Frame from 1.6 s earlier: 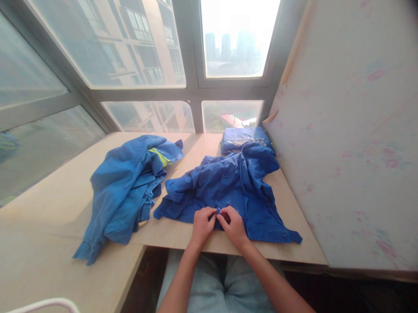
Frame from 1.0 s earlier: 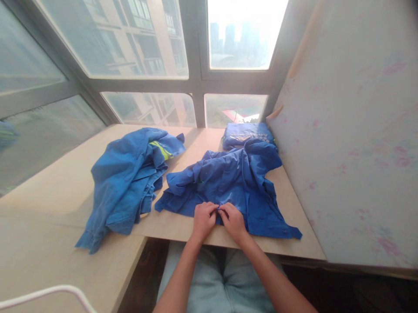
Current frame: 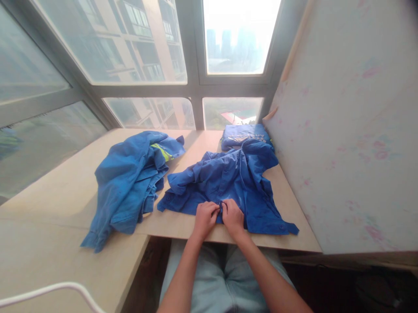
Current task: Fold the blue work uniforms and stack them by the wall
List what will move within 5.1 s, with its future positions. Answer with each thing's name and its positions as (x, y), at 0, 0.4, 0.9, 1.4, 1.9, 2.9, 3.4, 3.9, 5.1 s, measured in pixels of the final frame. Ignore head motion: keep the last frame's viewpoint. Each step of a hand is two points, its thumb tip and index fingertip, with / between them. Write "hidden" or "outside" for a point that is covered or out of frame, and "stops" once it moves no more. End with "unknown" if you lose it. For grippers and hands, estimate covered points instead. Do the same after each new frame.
dark blue work shirt with reflective stripes: (229, 185) (230, 186) (231, 187) (232, 188) (231, 188) (232, 195) (231, 196) (231, 197) (230, 205)
left hand: (218, 210)/(222, 211) (208, 217)/(218, 217) (218, 207)/(226, 201) (222, 203)/(227, 201) (223, 204)/(228, 205) (221, 196)/(228, 187) (225, 189)/(228, 186) (224, 190)/(228, 189) (211, 199)/(218, 191)
right hand: (225, 204)/(222, 204) (244, 204)/(239, 201) (226, 204)/(222, 201) (229, 202)/(225, 202) (229, 202)/(225, 200) (230, 189)/(226, 186) (229, 189)/(226, 188) (229, 189)/(225, 186) (258, 184)/(254, 179)

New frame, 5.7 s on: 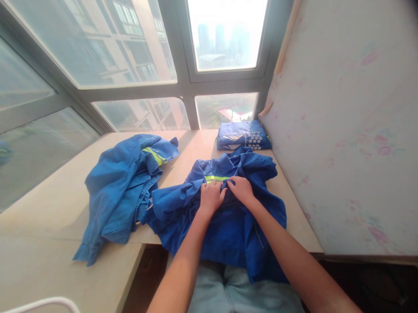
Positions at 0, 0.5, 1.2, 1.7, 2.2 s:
left hand: (225, 188)/(224, 186) (220, 188)/(226, 183) (216, 196)/(223, 190) (193, 196)/(200, 189) (227, 193)/(230, 185)
right hand: (229, 181)/(227, 183) (227, 183)/(224, 182) (238, 177)/(236, 177) (268, 181)/(264, 179) (232, 186)/(231, 187)

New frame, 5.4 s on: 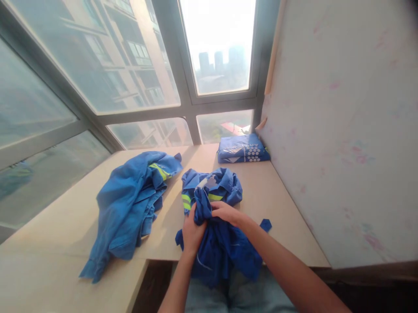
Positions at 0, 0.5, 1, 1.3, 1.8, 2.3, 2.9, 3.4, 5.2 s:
dark blue work shirt with reflective stripes: (214, 224) (181, 208) (153, 194) (139, 187) stops
blue work jacket with reflective stripes: (242, 146) (242, 146) (242, 146) (242, 146) (242, 146) (239, 147) (235, 178) (237, 201) (228, 202)
right hand: (208, 214)/(201, 211) (243, 203)/(238, 202) (242, 203)/(236, 203) (242, 203)/(236, 203) (245, 184)/(242, 180) (239, 147)/(241, 146) (243, 182)/(235, 173) (238, 216)/(229, 211) (263, 185)/(257, 184)

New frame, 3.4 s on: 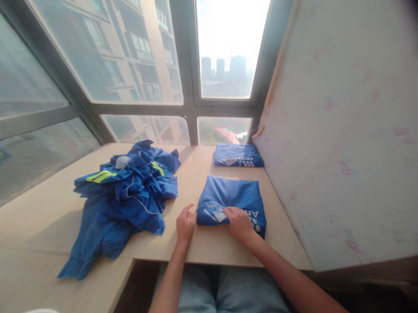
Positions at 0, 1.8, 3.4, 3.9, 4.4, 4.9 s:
blue work jacket with reflective stripes: (232, 203) (224, 205) (215, 205) (219, 201) (227, 208) (219, 206)
left hand: (192, 212)/(195, 205) (193, 223)/(185, 212) (171, 239)/(169, 229) (197, 227)/(201, 221) (193, 237)/(194, 229) (196, 241)/(197, 239)
right hand: (232, 219)/(223, 213) (257, 190)/(252, 189) (245, 177)/(239, 169) (234, 186)/(229, 186) (278, 231)/(275, 231) (229, 210)/(229, 198)

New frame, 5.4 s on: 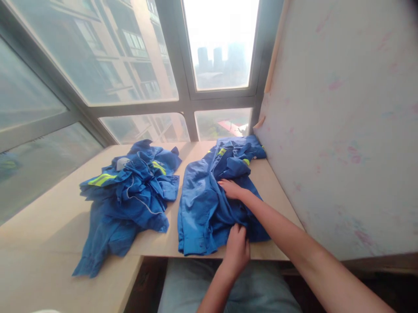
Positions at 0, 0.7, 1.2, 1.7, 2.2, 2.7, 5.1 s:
blue work jacket with reflective stripes: (219, 198) (221, 199) (220, 198) (227, 203) (223, 209) (229, 209) hidden
left hand: (243, 243)/(247, 229) (230, 244)/(233, 235) (226, 239)/(229, 240) (168, 244)/(169, 244) (179, 213)/(180, 213) (224, 177)/(219, 168) unknown
right hand: (223, 191)/(216, 189) (240, 236)/(239, 229) (253, 217)/(250, 219) unknown

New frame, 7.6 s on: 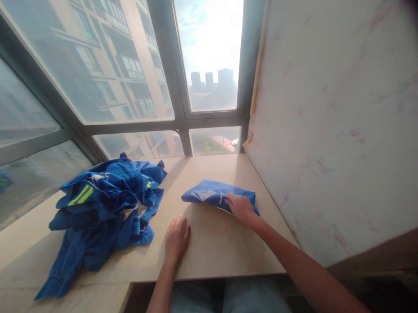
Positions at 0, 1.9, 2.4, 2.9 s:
blue work jacket with reflective stripes: (220, 197) (212, 213) (211, 212) (199, 215)
left hand: (187, 226)/(186, 219) (201, 223)/(195, 216) (212, 214)/(208, 201) (154, 260)/(153, 256)
right hand: (227, 199)/(226, 201) (247, 195)/(244, 195) (229, 213)/(229, 208) unknown

